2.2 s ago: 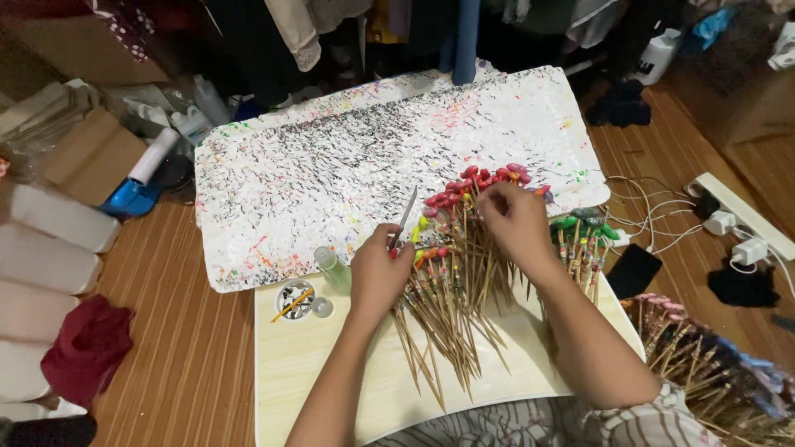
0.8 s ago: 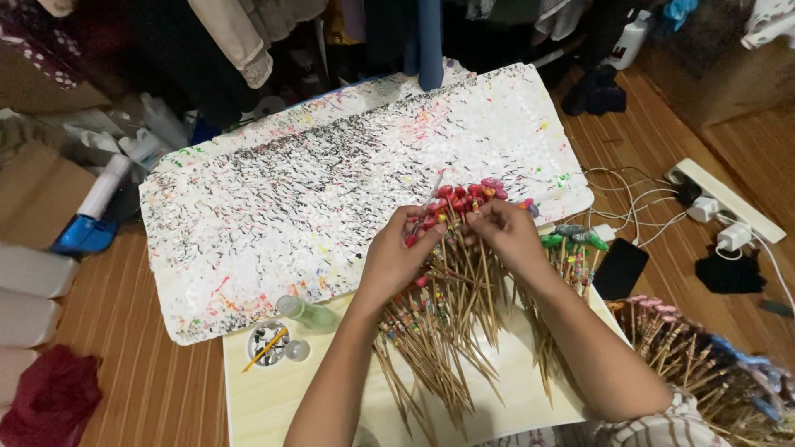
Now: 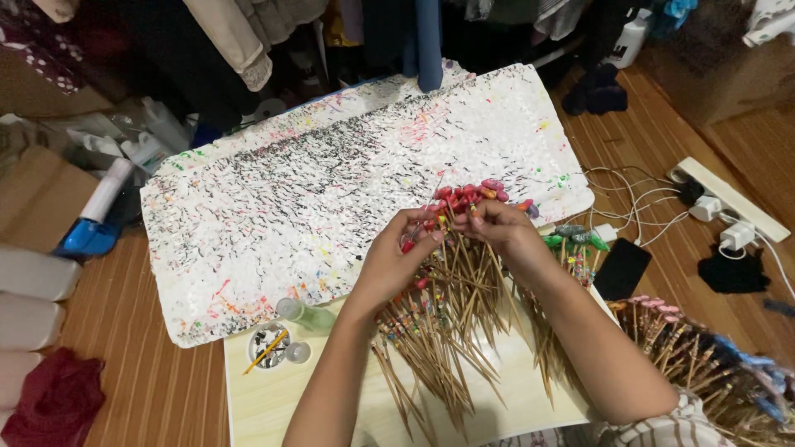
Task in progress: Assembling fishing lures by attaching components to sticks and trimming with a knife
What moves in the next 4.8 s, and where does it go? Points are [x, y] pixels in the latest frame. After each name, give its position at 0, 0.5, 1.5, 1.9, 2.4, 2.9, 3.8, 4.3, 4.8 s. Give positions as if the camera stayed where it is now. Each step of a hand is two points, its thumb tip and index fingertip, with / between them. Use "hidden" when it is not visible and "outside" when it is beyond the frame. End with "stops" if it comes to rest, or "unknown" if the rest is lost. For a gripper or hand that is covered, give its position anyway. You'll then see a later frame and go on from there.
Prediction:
red-handled knife: [414, 235] [408, 237] [414, 261] [413, 262] [413, 262] [408, 263] [412, 265] [413, 264] [418, 265]
wooden stick with pink-red lure: [482, 252] [486, 253] [495, 277] [494, 279] [495, 280] [499, 279] [504, 289] [475, 285] [505, 298]
left hand: [445, 234]/[434, 218] [422, 228]/[430, 209] [413, 264]/[415, 223] [414, 268]/[414, 231] [411, 266]/[413, 231] [409, 271]/[419, 231] [410, 271]/[428, 230] [418, 271]/[405, 252] [412, 272]/[431, 227]
right hand: [475, 219]/[474, 223] [467, 227]/[464, 240] [455, 252]/[436, 248] [453, 257]/[432, 252] [452, 255]/[432, 250] [459, 251]/[440, 251] [461, 242]/[447, 262] [430, 280]/[419, 273] [461, 255]/[447, 272]

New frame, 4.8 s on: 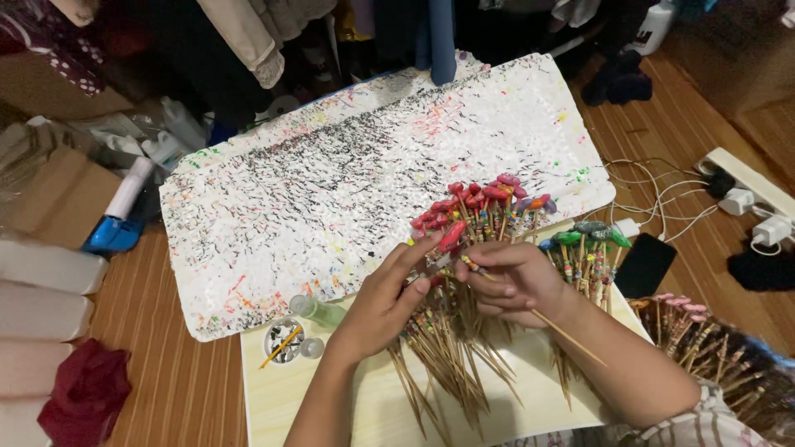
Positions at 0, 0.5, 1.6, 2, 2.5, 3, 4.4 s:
red-handled knife: [430, 268] [429, 265] [523, 250] [513, 250] [498, 248] [495, 247] [415, 308]
wooden stick with pink-red lure: [522, 302] [488, 287] [577, 289] [586, 305] [580, 305] [575, 306] [504, 328]
left hand: [423, 275]/[444, 228] [430, 267]/[422, 251] [519, 260]/[509, 232] [510, 266]/[526, 222] [498, 260]/[512, 218] [492, 262]/[510, 218] [431, 312]/[427, 253]
right hand: [476, 255]/[461, 273] [438, 283]/[433, 283] [519, 280]/[512, 282] [548, 254]/[529, 263] [540, 247]/[533, 264] [535, 245]/[523, 265] [451, 316]/[444, 318]

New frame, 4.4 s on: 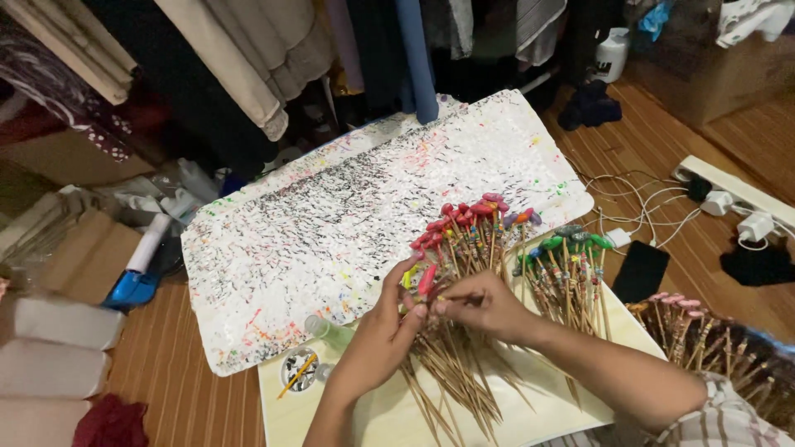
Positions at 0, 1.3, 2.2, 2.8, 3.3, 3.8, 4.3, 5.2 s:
red-handled knife: [407, 304] [328, 336] [353, 353] [342, 372] [331, 379] [324, 392] [330, 383] [333, 383]
wooden stick with pink-red lure: [487, 317] [448, 322] [417, 307] [392, 363] [395, 374] [384, 377] [388, 387] [386, 386]
left hand: [421, 306]/[414, 257] [348, 329]/[339, 283] [365, 327]/[357, 317] [350, 354]/[337, 340] [346, 355]/[344, 343] [334, 366]/[335, 359] [347, 364]/[349, 359] [348, 359]/[352, 353]
right hand: [441, 313]/[436, 317] [405, 280]/[391, 295] [383, 330]/[371, 319] [372, 353]/[360, 343] [370, 354]/[359, 344] [372, 361]/[361, 351] [380, 364]/[367, 355] [375, 351]/[376, 351]

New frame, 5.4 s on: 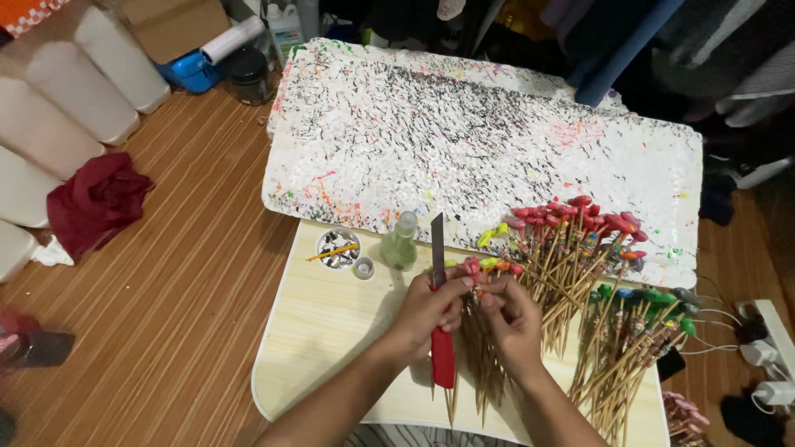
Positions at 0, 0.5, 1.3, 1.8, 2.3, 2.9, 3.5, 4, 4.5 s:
red-handled knife: [440, 298] [432, 295] [431, 296] [430, 289] [450, 296] [463, 296] [417, 288] [398, 314] [426, 338]
wooden stick with pink-red lure: [487, 333] [475, 332] [475, 331] [480, 331] [488, 329] [491, 328] [491, 341] [484, 355] [482, 359]
left hand: [467, 285]/[473, 279] [452, 283]/[452, 283] [449, 286]/[449, 278] [453, 288]/[457, 283] [475, 293]/[464, 284] [479, 297]/[475, 279] [444, 281]/[444, 268] [422, 303]/[422, 291] [446, 329]/[439, 317]
right hand: [482, 298]/[480, 291] [473, 298]/[474, 301] [471, 300]/[467, 309] [479, 298]/[470, 316] [483, 303]/[473, 307] [489, 297]/[476, 303] [497, 293]/[490, 296] [480, 320]/[485, 317] [466, 329]/[474, 322]

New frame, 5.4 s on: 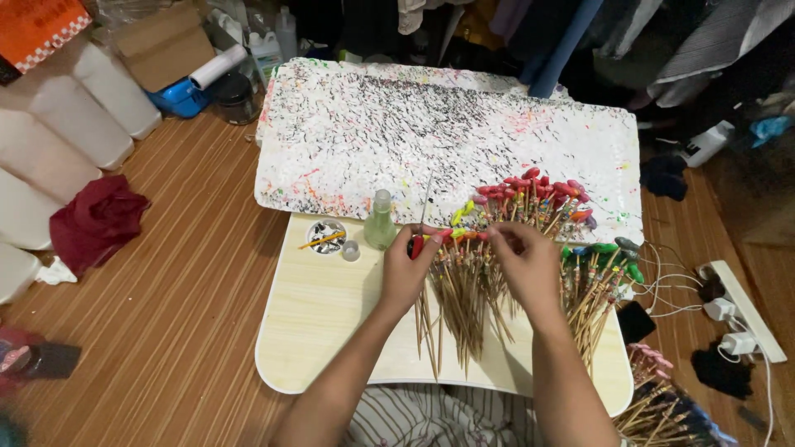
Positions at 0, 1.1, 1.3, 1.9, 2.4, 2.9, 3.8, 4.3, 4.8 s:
red-handled knife: [419, 236] [419, 217] stops
wooden stick with neon yellow lure: [504, 250] [504, 250] [508, 242] [510, 243] [509, 241] [502, 243] [489, 254] stops
left hand: [441, 237]/[434, 234] [429, 207]/[438, 219] [423, 207]/[435, 219] [416, 209]/[431, 220] [416, 210]/[431, 220] [417, 213]/[427, 211] stops
right hand: [493, 237]/[491, 233] [486, 219]/[491, 217] [489, 216]/[494, 217] [482, 211]/[492, 211] [481, 201]/[490, 205] [470, 204]/[470, 204] [467, 207]/[457, 205] [463, 212]/[450, 211] [461, 216]/[450, 216]

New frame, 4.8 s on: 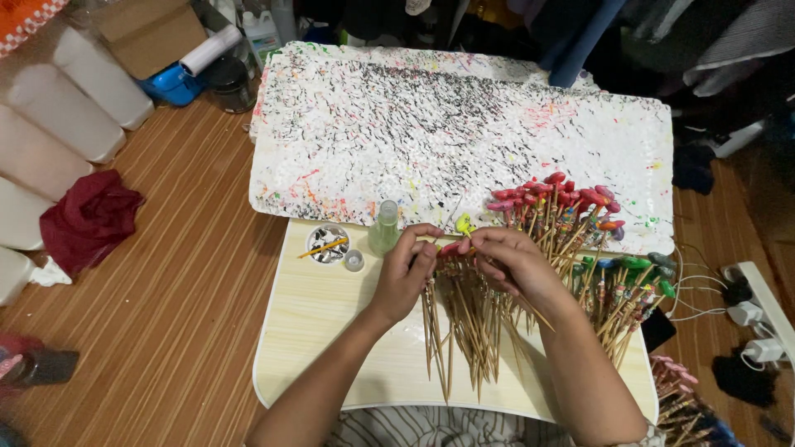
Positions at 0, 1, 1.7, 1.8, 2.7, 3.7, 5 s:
red-handled knife: [432, 242] [437, 246] [448, 260] stops
left hand: [429, 243]/[440, 236] [439, 249]/[446, 233] [453, 266]/[455, 233] [454, 265]/[456, 234] [452, 264]/[455, 236] [454, 266]/[457, 232] [453, 265]/[465, 230]
right hand: [480, 240]/[467, 240] [477, 250]/[463, 250] [482, 256]/[467, 255] [483, 257]/[466, 254] [484, 257]/[467, 254] [479, 255]/[469, 255] [491, 252]/[472, 278]

